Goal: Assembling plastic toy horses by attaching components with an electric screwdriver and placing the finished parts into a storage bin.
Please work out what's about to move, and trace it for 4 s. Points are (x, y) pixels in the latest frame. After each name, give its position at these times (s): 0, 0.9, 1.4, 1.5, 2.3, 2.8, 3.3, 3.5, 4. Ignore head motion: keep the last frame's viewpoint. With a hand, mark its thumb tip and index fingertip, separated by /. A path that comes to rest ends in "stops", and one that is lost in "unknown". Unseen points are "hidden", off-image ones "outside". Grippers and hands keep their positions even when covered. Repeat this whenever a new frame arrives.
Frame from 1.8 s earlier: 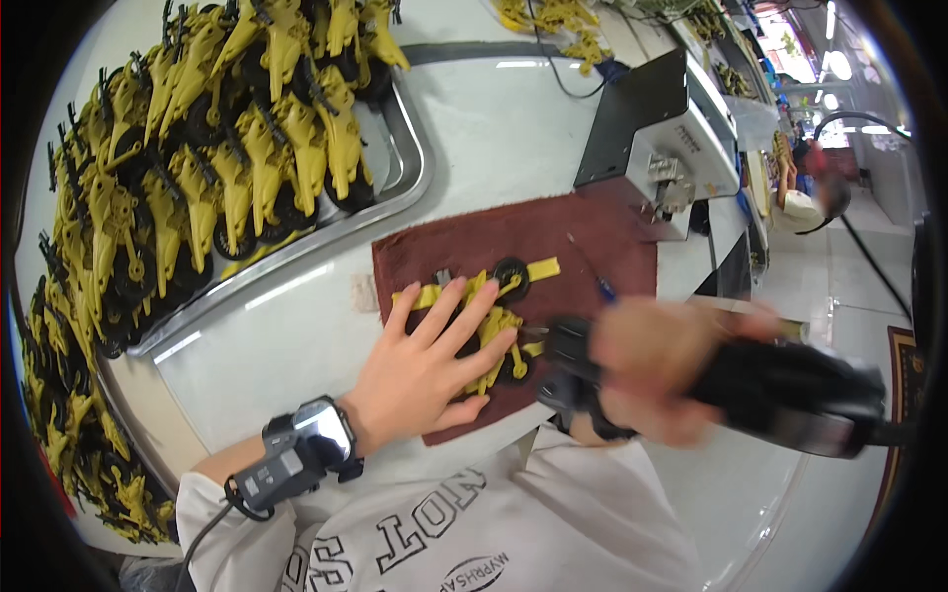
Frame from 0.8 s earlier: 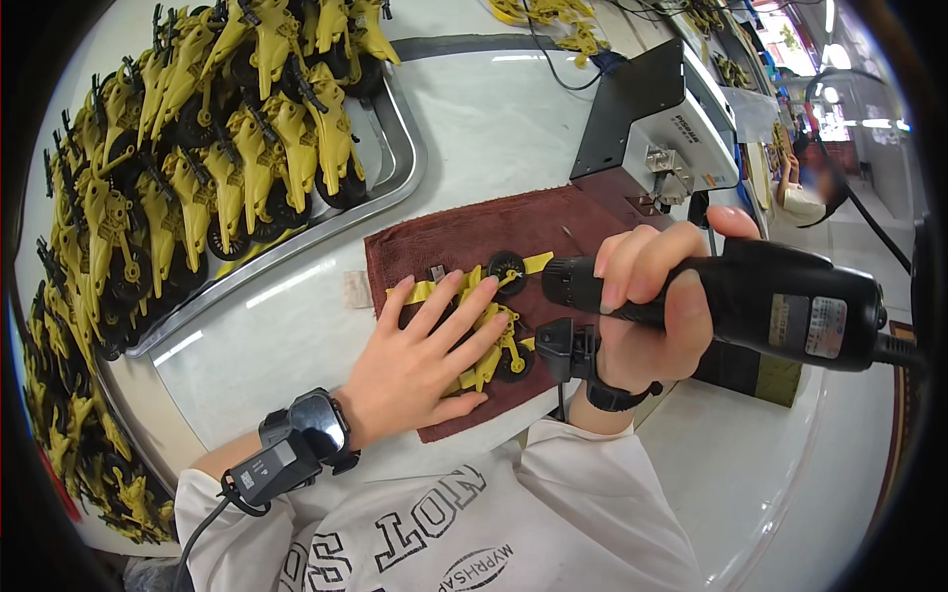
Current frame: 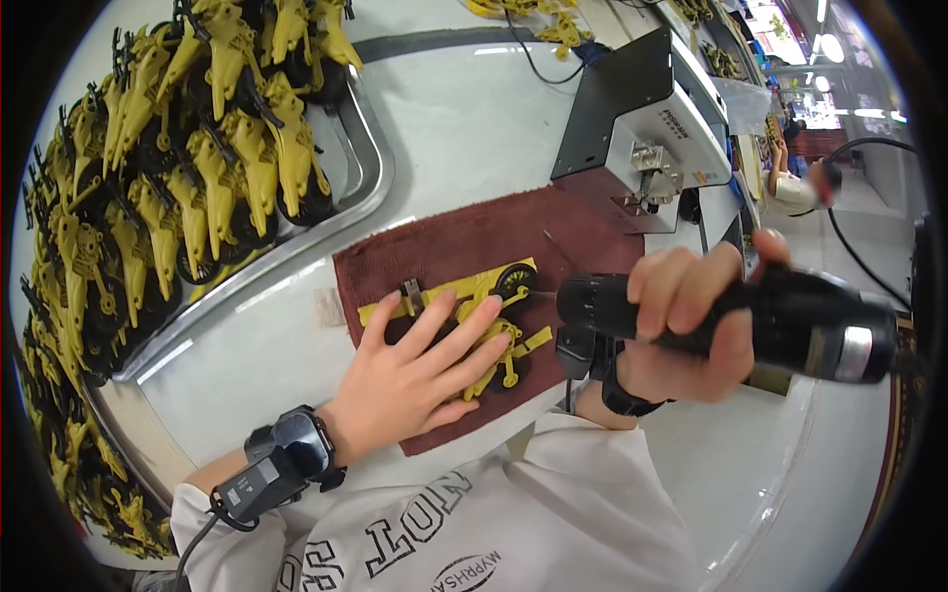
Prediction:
black electric screwdriver: (733, 315) (745, 330) (729, 196) (713, 280) (693, 443) (679, 399) (809, 283) (787, 184) (675, 480)
yellow toy motorcycle: (477, 340) (458, 350) stops
left hand: (469, 412)/(498, 350) (461, 412)/(485, 339) (466, 418)/(475, 342) (467, 417)/(476, 341) (467, 420)/(470, 344) (462, 412)/(473, 340) (462, 415)/(488, 334) (457, 410)/(480, 331) (458, 412)/(480, 341)
right hand: (744, 357)/(781, 238) (737, 313)/(768, 247) (707, 177)/(719, 162) (701, 247)/(717, 212) (631, 470)/(725, 391) (580, 401)/(654, 345) (845, 261)/(846, 233) (769, 140)/(787, 126) (596, 503)/(698, 451)

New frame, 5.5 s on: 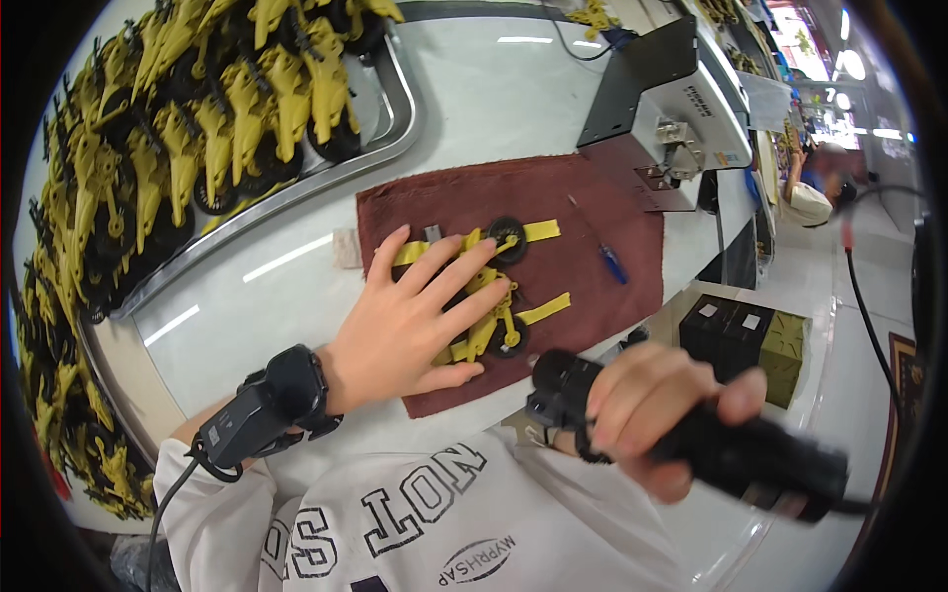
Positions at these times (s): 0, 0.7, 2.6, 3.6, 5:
black electric screwdriver: (696, 435) (649, 458) (703, 231) hidden (710, 244)
yellow toy motorcycle: (93, 184) (93, 184) (74, 209) (497, 287) (480, 310)
left hand: (471, 368)/(503, 286) (472, 368)/(504, 288) (96, 270)/(73, 127) (475, 358)/(511, 220) (463, 367)/(492, 264)
right hand: (655, 478)/(744, 387) (587, 489)/(691, 429) (643, 228)/(667, 205) unknown

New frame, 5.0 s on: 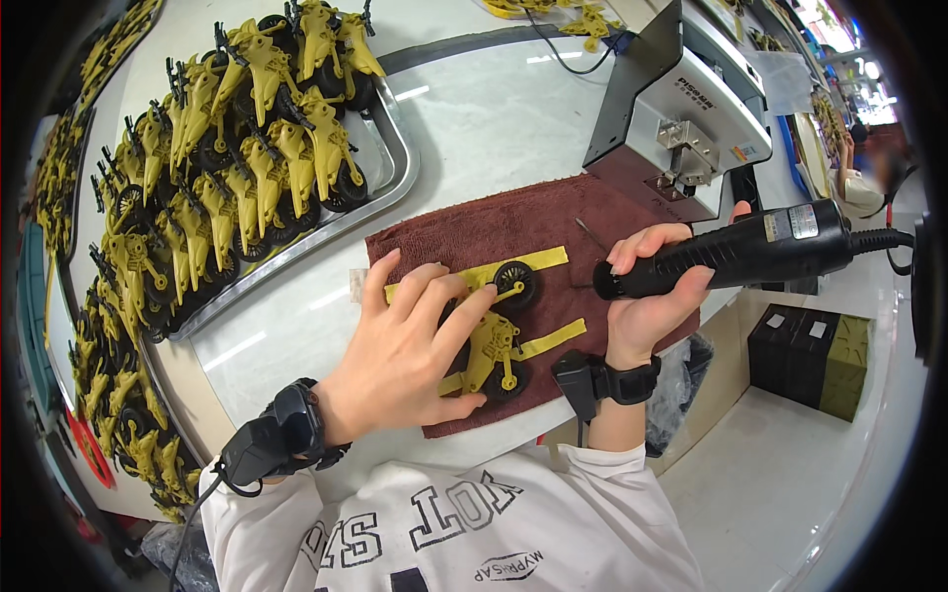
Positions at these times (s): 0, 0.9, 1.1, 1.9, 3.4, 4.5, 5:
black electric screwdriver: (726, 255) (839, 280) (855, 189) (694, 345) (697, 444) (640, 452) (659, 349)
yellow toy motorcycle: (486, 337) (482, 317) (484, 316) (488, 317) stops
left hand: (473, 391)/(490, 294) (490, 393)/(482, 270) (488, 374)/(479, 255) (492, 383)/(486, 268) (494, 382)/(485, 272) stops
right hand: (715, 277)/(733, 207) (877, 298)/(859, 226) (865, 163)/(848, 151) (626, 409)/(596, 312) (584, 467)/(780, 329) (566, 426)/(678, 381) (579, 316)/(716, 224)

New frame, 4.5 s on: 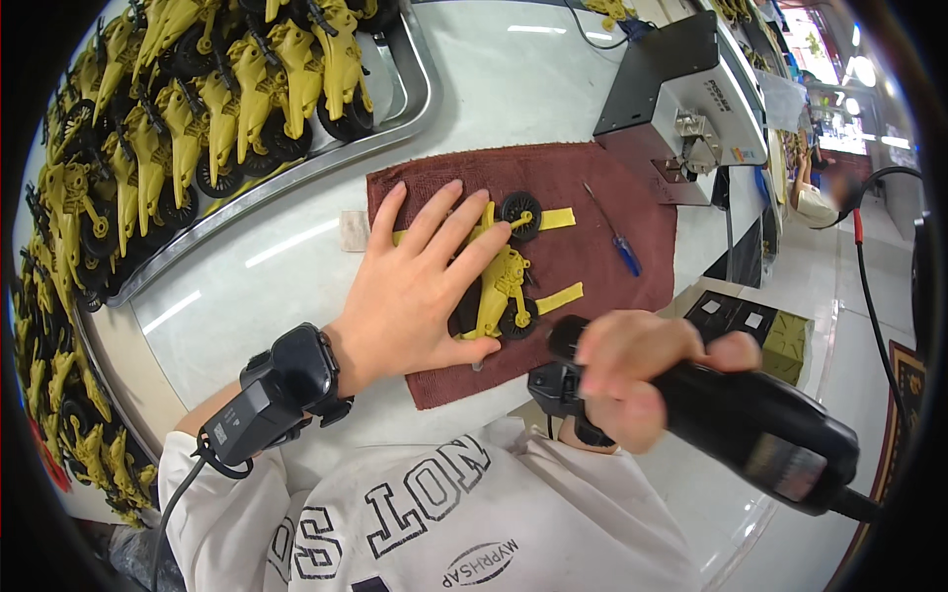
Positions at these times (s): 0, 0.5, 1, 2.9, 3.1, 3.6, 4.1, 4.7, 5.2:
black electric screwdriver: (711, 407) (719, 315) (717, 306) (692, 432) (844, 308) (811, 288) (806, 243) (738, 281) (758, 293)
right hand: (629, 389)/(743, 343) (661, 278)/(759, 214) (649, 280)/(743, 202) (593, 407)/(695, 348) (865, 286)/(882, 258) (793, 222)/(848, 216) (792, 227)/(809, 135) (584, 235)/(711, 143) (798, 294)/(807, 223)

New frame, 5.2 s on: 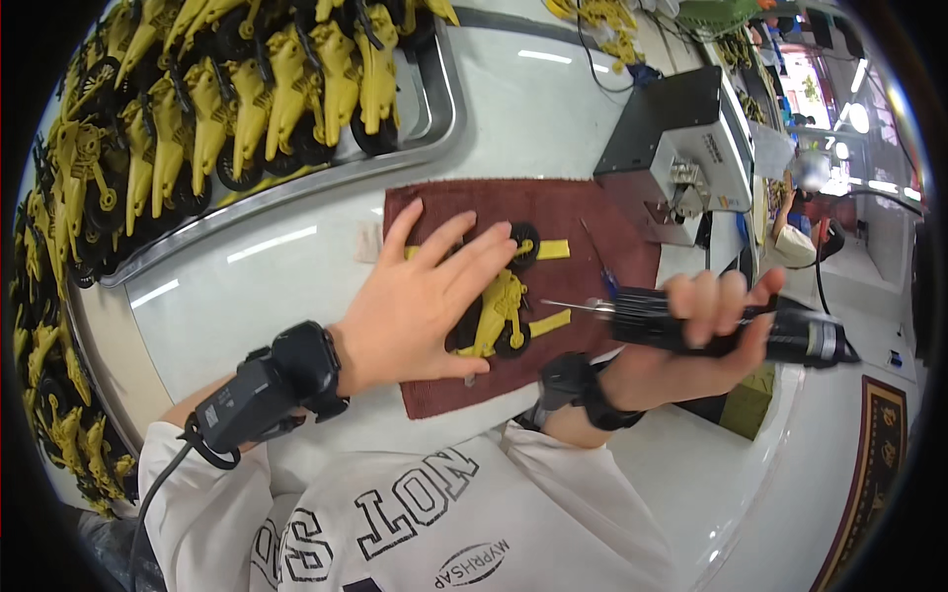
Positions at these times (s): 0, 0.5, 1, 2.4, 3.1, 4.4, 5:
black electric screwdriver: (726, 326) (774, 327) (774, 231) (703, 320) (713, 337) (687, 277) (688, 271)
right hand: (763, 326)/(774, 265) (808, 313)/(819, 277) (754, 205)/(780, 181) (718, 309)/(708, 308) (781, 335)/(773, 320) (711, 243)/(706, 232) (707, 237)/(703, 226)

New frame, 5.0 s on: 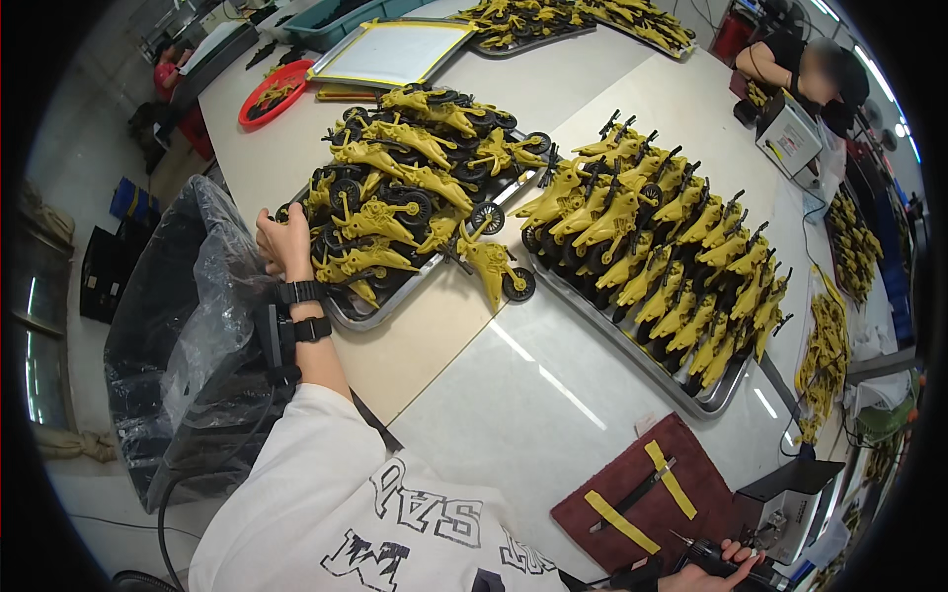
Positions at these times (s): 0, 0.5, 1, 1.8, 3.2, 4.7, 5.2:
black electric screwdriver: (736, 568) (736, 567) (728, 563) (729, 571) (726, 574) outside (731, 581)
yellow toy motorcycle: (552, 195) (552, 195) (552, 195) (552, 195) (601, 228) (638, 498) (644, 502)
left hand: (299, 204)/(264, 211) (282, 205)/(255, 191) (293, 231)/(264, 219) (500, 277)/(491, 204) (576, 230)/(642, 199) (606, 525)/(663, 494) (604, 532)/(666, 498)
right hand: (761, 554)/(764, 549) (762, 552)/(765, 546) (760, 552)/(763, 548) (757, 562)/(759, 553) (738, 563)/(747, 557) outside/(780, 579) outside/(766, 555)

